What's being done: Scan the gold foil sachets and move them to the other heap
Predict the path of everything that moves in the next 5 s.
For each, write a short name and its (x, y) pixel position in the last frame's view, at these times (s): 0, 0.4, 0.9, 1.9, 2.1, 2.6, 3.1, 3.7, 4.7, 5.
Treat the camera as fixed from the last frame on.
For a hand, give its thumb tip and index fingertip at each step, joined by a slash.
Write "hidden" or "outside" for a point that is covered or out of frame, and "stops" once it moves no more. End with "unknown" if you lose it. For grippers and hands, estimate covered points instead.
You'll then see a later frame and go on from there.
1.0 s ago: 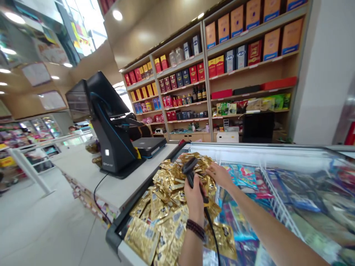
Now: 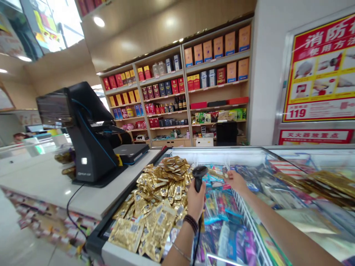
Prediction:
black handheld barcode scanner: (199, 177) (213, 170) (246, 185) (246, 182) (245, 179) (215, 172) (190, 167) (179, 170) (219, 172) (249, 177)
gold foil sachet: (228, 178) (249, 182) (254, 176) (262, 175) hidden hidden hidden hidden hidden hidden
gold foil sachet: hidden hidden hidden hidden hidden hidden hidden (192, 172) (259, 178) (268, 177)
left hand: (208, 177)/(201, 186) (225, 173)/(216, 180) (262, 189)/(250, 197) (260, 185)/(248, 193) (263, 183)/(249, 192) unknown

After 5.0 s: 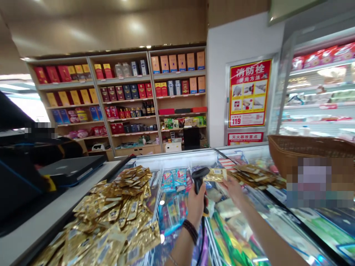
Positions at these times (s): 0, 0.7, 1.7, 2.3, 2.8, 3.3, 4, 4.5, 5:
black handheld barcode scanner: (199, 178) (201, 184) (201, 181) (192, 178) (184, 176) (131, 183) (132, 187) (178, 179) (199, 183)
gold foil sachet: (215, 175) (213, 175) (225, 170) hidden hidden hidden hidden hidden hidden
gold foil sachet: hidden hidden hidden hidden hidden hidden (160, 179) (204, 175) (219, 169)
left hand: (207, 179)/(202, 188) (211, 186)/(206, 194) (212, 183)/(206, 193) unknown
right hand: (218, 177)/(223, 178) (216, 176)/(221, 178) (227, 171)/(234, 174) unknown

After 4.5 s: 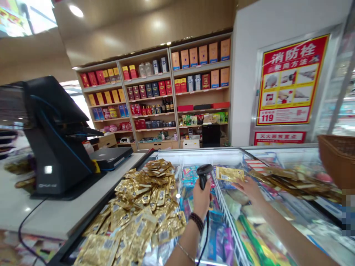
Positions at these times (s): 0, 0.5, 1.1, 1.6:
black handheld barcode scanner: (203, 175) (226, 182) (228, 183) (229, 182)
gold foil sachet: (230, 174) (248, 170) stops
left hand: (213, 174)/(206, 184) (238, 184)/(229, 192) (239, 186)/(230, 195) (241, 186)/(232, 194)
right hand: (231, 177)/(240, 178) (249, 173)/(254, 173) stops

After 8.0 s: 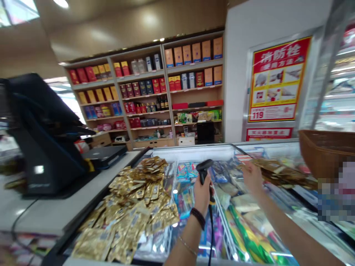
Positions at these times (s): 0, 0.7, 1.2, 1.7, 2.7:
black handheld barcode scanner: (203, 170) (131, 177) (157, 173) (162, 173) (204, 173)
gold foil sachet: hidden (154, 202) (179, 182) (208, 192) (226, 167)
left hand: (211, 170)/(206, 180) (140, 177)/(138, 187) (165, 172)/(160, 182) (171, 171)/(165, 182) (213, 176)/(206, 184)

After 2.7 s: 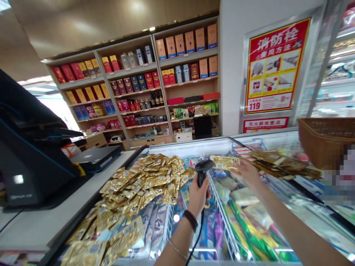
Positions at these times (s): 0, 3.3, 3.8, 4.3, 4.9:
black handheld barcode scanner: (202, 171) (156, 168) (168, 171) (194, 173) (209, 173)
gold foil sachet: hidden (183, 176) (195, 175) (229, 167) (227, 162)
left hand: (212, 174)/(204, 182) (164, 164)/(161, 176) (175, 172)/(171, 180) (203, 173)/(196, 181) (218, 173)/(212, 182)
right hand: (231, 161)/(234, 162) (177, 173)/(183, 165) (191, 171)/(201, 170) (229, 165)/(235, 163) (230, 161)/(235, 160)

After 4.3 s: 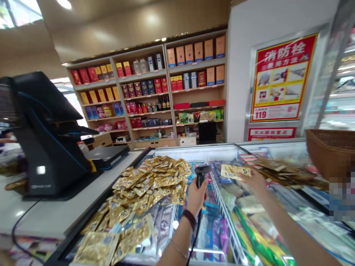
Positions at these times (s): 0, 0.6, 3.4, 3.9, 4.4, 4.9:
black handheld barcode scanner: (201, 175) (216, 176) (165, 171) (169, 175) (193, 175) (222, 175)
gold foil sachet: hidden hidden (184, 168) (195, 167) (227, 172) (229, 165)
left hand: (210, 175)/(203, 183) (226, 176)/(219, 185) (172, 169)/(169, 180) (175, 173)/(171, 182) unknown
right hand: (235, 170)/(241, 168) (237, 166)/(241, 166) (184, 170)/(188, 169) (195, 167)/(196, 170) (229, 175)/(231, 173) (233, 166)/(236, 169)

